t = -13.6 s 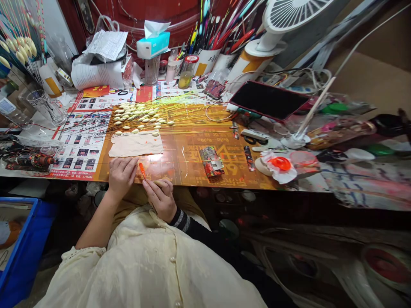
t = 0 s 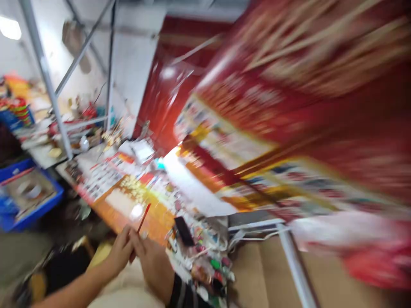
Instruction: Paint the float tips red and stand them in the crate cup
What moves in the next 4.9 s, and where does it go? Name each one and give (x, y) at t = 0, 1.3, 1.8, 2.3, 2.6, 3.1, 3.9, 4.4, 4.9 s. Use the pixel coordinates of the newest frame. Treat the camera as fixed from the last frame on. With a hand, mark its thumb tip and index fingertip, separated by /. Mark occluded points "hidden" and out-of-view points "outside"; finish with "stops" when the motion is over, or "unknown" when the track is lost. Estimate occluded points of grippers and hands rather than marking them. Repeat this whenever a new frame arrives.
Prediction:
paintbrush with orange-red tip: hidden (142, 233) (135, 236) (134, 236) (137, 236) (135, 227) stops
thin fishing float with cream body: hidden hidden hidden hidden hidden (137, 191) (123, 208) stops

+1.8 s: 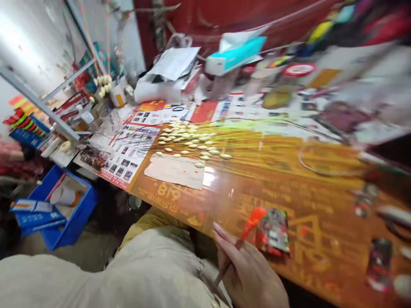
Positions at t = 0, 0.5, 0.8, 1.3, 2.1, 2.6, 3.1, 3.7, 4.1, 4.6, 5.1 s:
paintbrush with orange-red tip: (236, 248) (239, 260) (248, 248) (223, 219) (244, 225) (237, 221) (232, 220) (241, 208) (262, 224) outside outside
thin fishing float with cream body: hidden hidden hidden (187, 144) (171, 184) (170, 186) (168, 185) (156, 169) (166, 179) (170, 179) (173, 179)
right hand: (218, 245)/(210, 232) (231, 269)/(222, 255) (244, 259)/(247, 246) (222, 229)/(218, 221) (229, 226)/(236, 215) (225, 219)/(232, 210) (222, 220)/(228, 209) (227, 215)/(242, 206) (247, 231)/(266, 221) outside outside

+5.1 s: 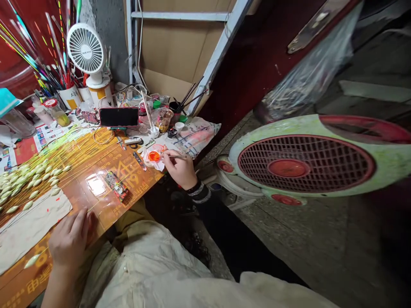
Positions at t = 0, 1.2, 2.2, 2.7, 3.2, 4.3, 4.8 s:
paintbrush with orange-red tip: (173, 157) (183, 157) (141, 201) (140, 198) (138, 203) (142, 208) (130, 214)
thin fishing float with cream body: (32, 260) (33, 258) (30, 265) (30, 265) (30, 266) stops
right hand: (165, 155)/(161, 158) (176, 154)/(169, 157) (143, 208)/(138, 202) (141, 206)/(136, 198) (138, 210)/(132, 203) (142, 214)/(135, 208) (132, 220)/(125, 213)

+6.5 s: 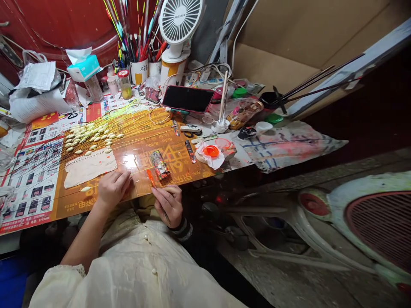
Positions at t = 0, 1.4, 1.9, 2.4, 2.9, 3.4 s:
paintbrush with orange-red tip: (157, 191) (154, 194) (149, 194) (146, 193) (148, 193) (139, 198)
left hand: (130, 178)/(130, 175) (125, 181)/(126, 176) (110, 186)/(112, 181) stops
right hand: (157, 198)/(153, 190) (156, 203)/(151, 194) (151, 203)/(145, 194) (149, 202)/(143, 193) (150, 200)/(145, 192) (142, 206)/(135, 198)

